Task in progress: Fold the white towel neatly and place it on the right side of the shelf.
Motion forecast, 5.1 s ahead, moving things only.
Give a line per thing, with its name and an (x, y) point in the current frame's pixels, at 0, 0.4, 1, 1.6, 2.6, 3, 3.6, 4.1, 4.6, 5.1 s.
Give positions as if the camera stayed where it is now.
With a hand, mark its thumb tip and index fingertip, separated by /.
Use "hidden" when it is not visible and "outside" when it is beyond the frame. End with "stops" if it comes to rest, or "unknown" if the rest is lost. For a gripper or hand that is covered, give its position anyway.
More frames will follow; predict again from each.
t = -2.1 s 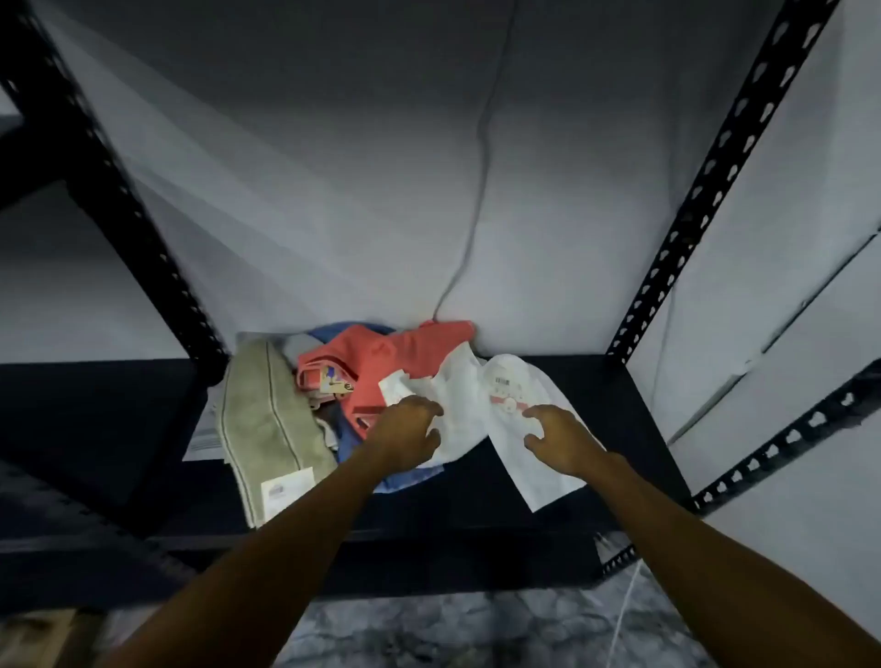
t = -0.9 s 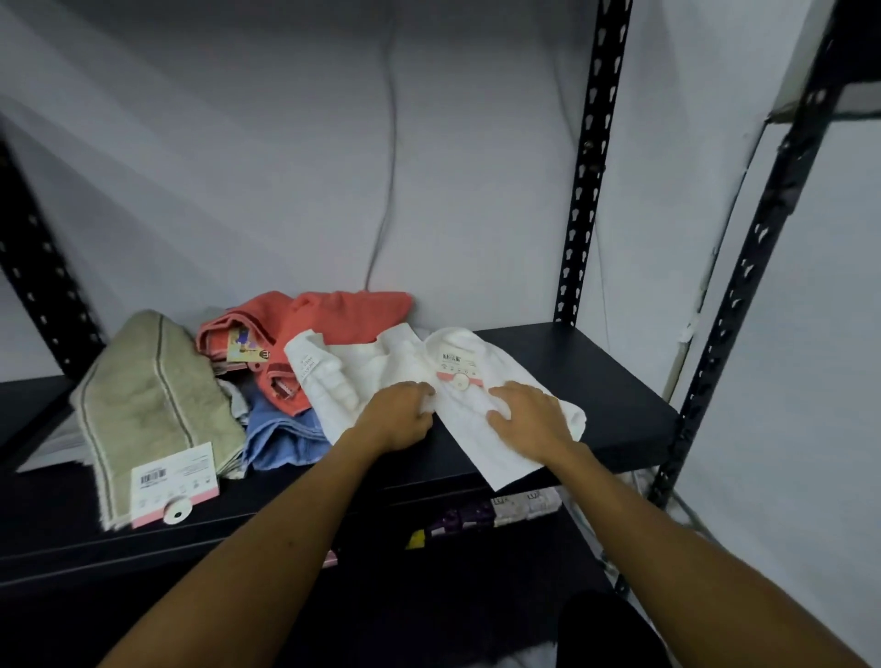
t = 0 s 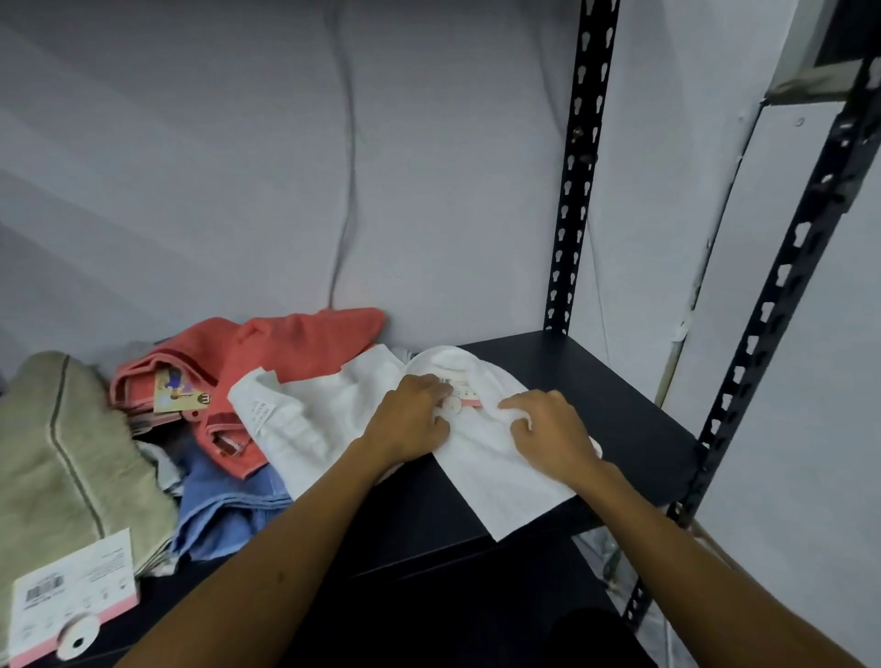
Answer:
white face towel with colourful tag: (493, 441) (493, 441) (489, 412) (458, 350) (455, 279) (482, 296) (517, 441) (508, 445) (547, 425) (548, 413)
left hand: (439, 419)/(447, 403) (443, 419)/(449, 405) (429, 297)/(438, 285) (409, 193)/(409, 190) (425, 293)/(431, 276) (388, 340)/(394, 320) (415, 448)/(427, 439) (427, 413)/(433, 411) (458, 406)/(468, 401) (544, 473)/(550, 443)
right hand: (524, 421)/(500, 403) (537, 418)/(514, 402) (504, 323)/(496, 287) (451, 223)/(447, 215) (482, 167)/(461, 142) (573, 205)/(563, 178) (601, 385)/(594, 358) (537, 406)/(533, 375) (538, 393)/(531, 368) (613, 500)/(587, 453)

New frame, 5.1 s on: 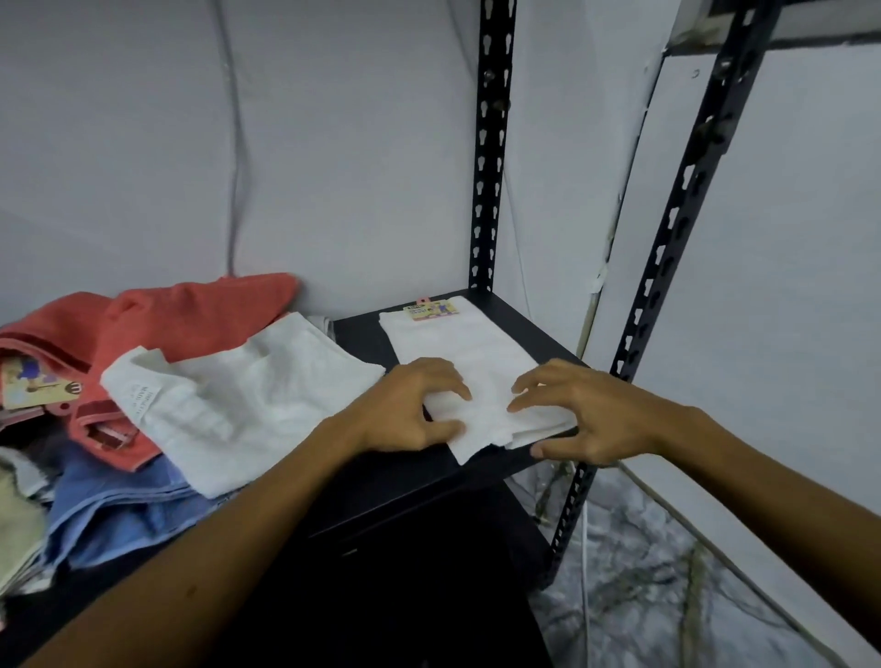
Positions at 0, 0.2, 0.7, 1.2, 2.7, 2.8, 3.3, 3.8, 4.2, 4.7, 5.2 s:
white face towel with colourful tag: (471, 369) (468, 364) (470, 372) (470, 375) (450, 371) (447, 372) (418, 394) (386, 396) (358, 408) (405, 402) (397, 388)
white towel with sewn care label: (241, 402) (241, 402) (241, 402) (241, 402) (217, 383) (214, 377) (165, 392) (139, 416) (76, 438) (69, 457) (69, 457)
left hand: (465, 428)/(471, 399) (510, 467)/(522, 429) (472, 447)/(464, 446) (459, 459)/(456, 453) (345, 385)/(346, 353) (333, 379)/(334, 349) (274, 410)/(280, 386) (211, 421)/(190, 379) (151, 440)/(135, 400) (353, 375)/(357, 350) (338, 392)/(339, 367)
right hand: (529, 446)/(505, 404) (562, 432)/(533, 401) (578, 405)/(563, 402) (567, 422)/(556, 414) (439, 381)/(452, 347) (437, 386)/(447, 351) (416, 409)/(405, 375) (371, 419)/(362, 381) (351, 434)/(336, 393) (421, 412)/(404, 377) (451, 378)/(440, 353)

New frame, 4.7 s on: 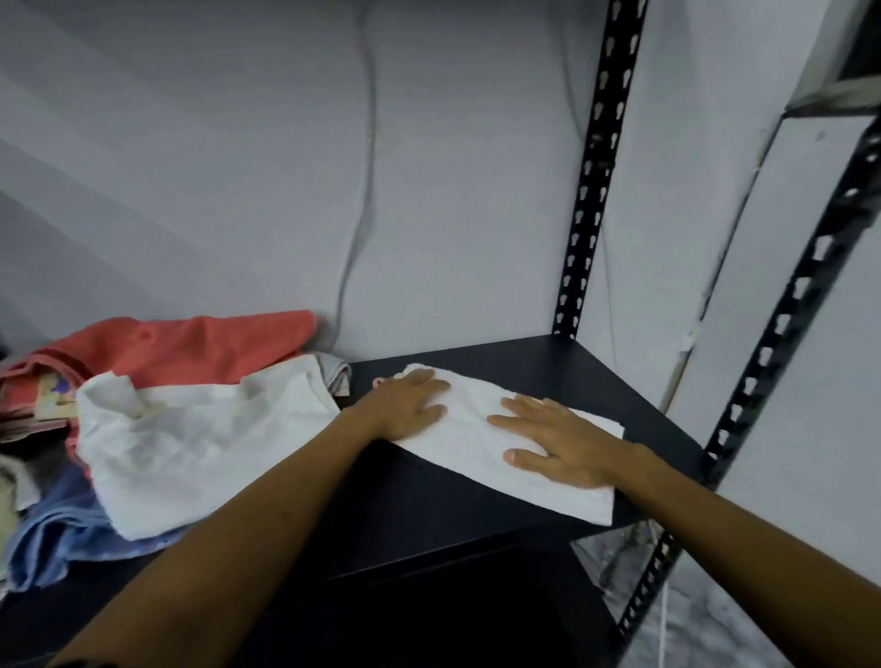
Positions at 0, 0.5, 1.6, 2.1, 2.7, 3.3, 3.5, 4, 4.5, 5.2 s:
white face towel with colourful tag: (489, 441) (482, 426) (475, 495) (484, 434) (478, 430) (487, 486) (479, 480) (475, 462) (495, 457) (499, 452)
left hand: (441, 407)/(445, 383) (430, 421)/(427, 398) (385, 564)/(393, 539) (357, 369)/(349, 376) (359, 369)/(363, 380) (432, 430)/(425, 424) (420, 426)/(413, 426) (478, 392)/(477, 396) (564, 395)/(549, 386) (556, 373)/(551, 365)
right hand: (508, 454)/(490, 416) (537, 423)/(526, 397) (584, 505)/(564, 497) (592, 357)/(596, 351) (590, 375)/(579, 359) (596, 425)/(602, 411) (587, 420)/(593, 424) (585, 429)/(614, 444) (598, 441)/(622, 458) (619, 438)/(636, 459)

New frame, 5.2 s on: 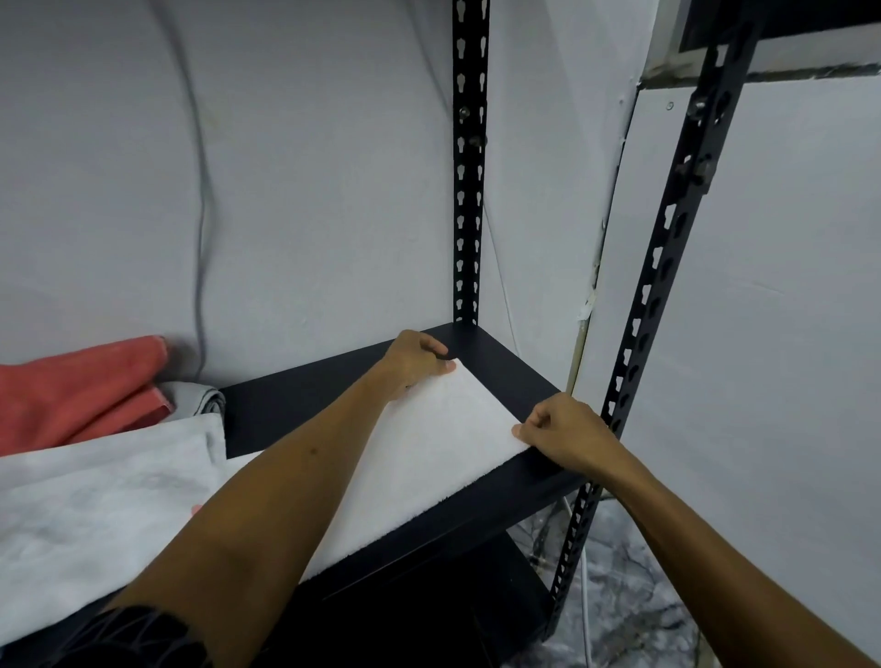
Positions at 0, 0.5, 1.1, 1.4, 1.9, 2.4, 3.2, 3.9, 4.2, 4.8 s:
white face towel with colourful tag: (399, 461) (384, 476) (384, 480) (385, 481) (387, 475) (387, 474) (376, 467) (391, 460) stops
left hand: (452, 366)/(447, 357) (403, 402)/(389, 407) (353, 430)/(339, 429) (343, 419)/(320, 422) (343, 427)/(314, 431) (342, 417)/(312, 430) (335, 408)/(329, 409) (377, 458)/(343, 415) (370, 448)/(345, 409) (392, 535)/(370, 454)
right hand: (515, 426)/(533, 444) (469, 379)/(464, 383) (417, 404)/(415, 399) (412, 395)/(432, 404) (417, 403)/(438, 406) (429, 401)/(429, 405) (450, 374)/(458, 380) (433, 424)/(445, 379) (428, 414)/(432, 371) (458, 469)/(455, 422)

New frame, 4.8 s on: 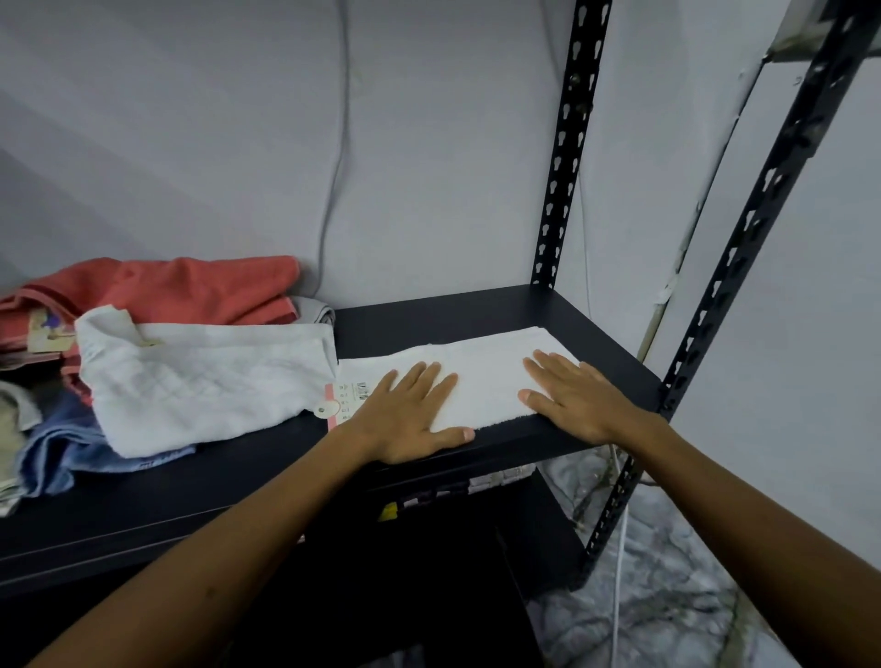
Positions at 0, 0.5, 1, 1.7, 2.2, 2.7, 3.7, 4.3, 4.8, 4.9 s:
white face towel with colourful tag: (468, 383) (504, 401) (481, 400) (473, 390) (471, 376) (466, 361) (461, 363) (453, 360) (458, 355) (459, 366)
left hand: (467, 432)/(453, 372) (436, 365)/(452, 336) (446, 496)/(484, 447) (420, 454)/(442, 441) (429, 415)/(423, 404) (427, 389)/(421, 354) (421, 330)/(405, 321) (414, 365)/(390, 334) (448, 420)/(443, 368) (441, 439)/(441, 376)
right hand: (527, 395)/(527, 361) (545, 385)/(541, 376) (579, 462)/(542, 413) (568, 448)/(560, 444) (534, 430)/(547, 421) (526, 353)/(531, 338) (508, 319)/(505, 318) (456, 341)/(455, 331) (473, 406)/(467, 370) (483, 431)/(473, 377)

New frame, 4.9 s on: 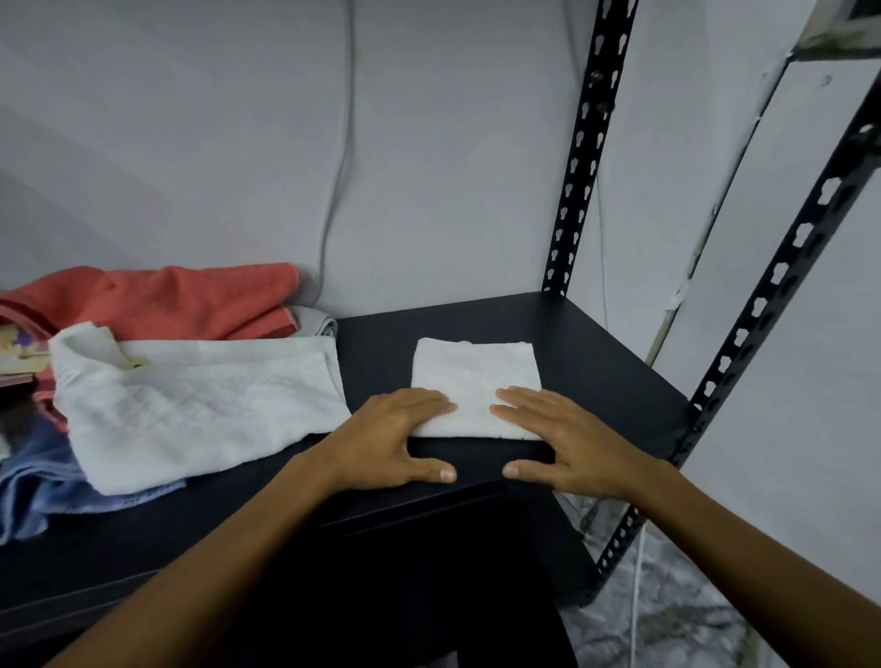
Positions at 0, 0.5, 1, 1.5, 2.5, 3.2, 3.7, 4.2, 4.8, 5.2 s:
white face towel with colourful tag: (476, 388) (480, 446) (475, 407) (465, 398) (471, 418) (459, 419) (494, 380) (534, 323) (534, 319) (551, 313)
left hand: (460, 473)/(455, 398) (416, 443)/(424, 418) (432, 371)/(432, 353) (460, 391)/(445, 368) (451, 379)/(432, 357) (470, 449)/(430, 391) (460, 386)/(438, 353) (464, 358)/(431, 332) (464, 358)/(432, 331) (449, 361)/(440, 330)
right hand: (505, 463)/(490, 399) (529, 447)/(518, 422) (505, 365)/(504, 358) (482, 392)/(480, 380) (496, 387)/(492, 377) (481, 419)/(466, 384) (497, 390)/(483, 364) (537, 328)/(526, 311) (541, 320)/(528, 304) (499, 353)/(492, 322)

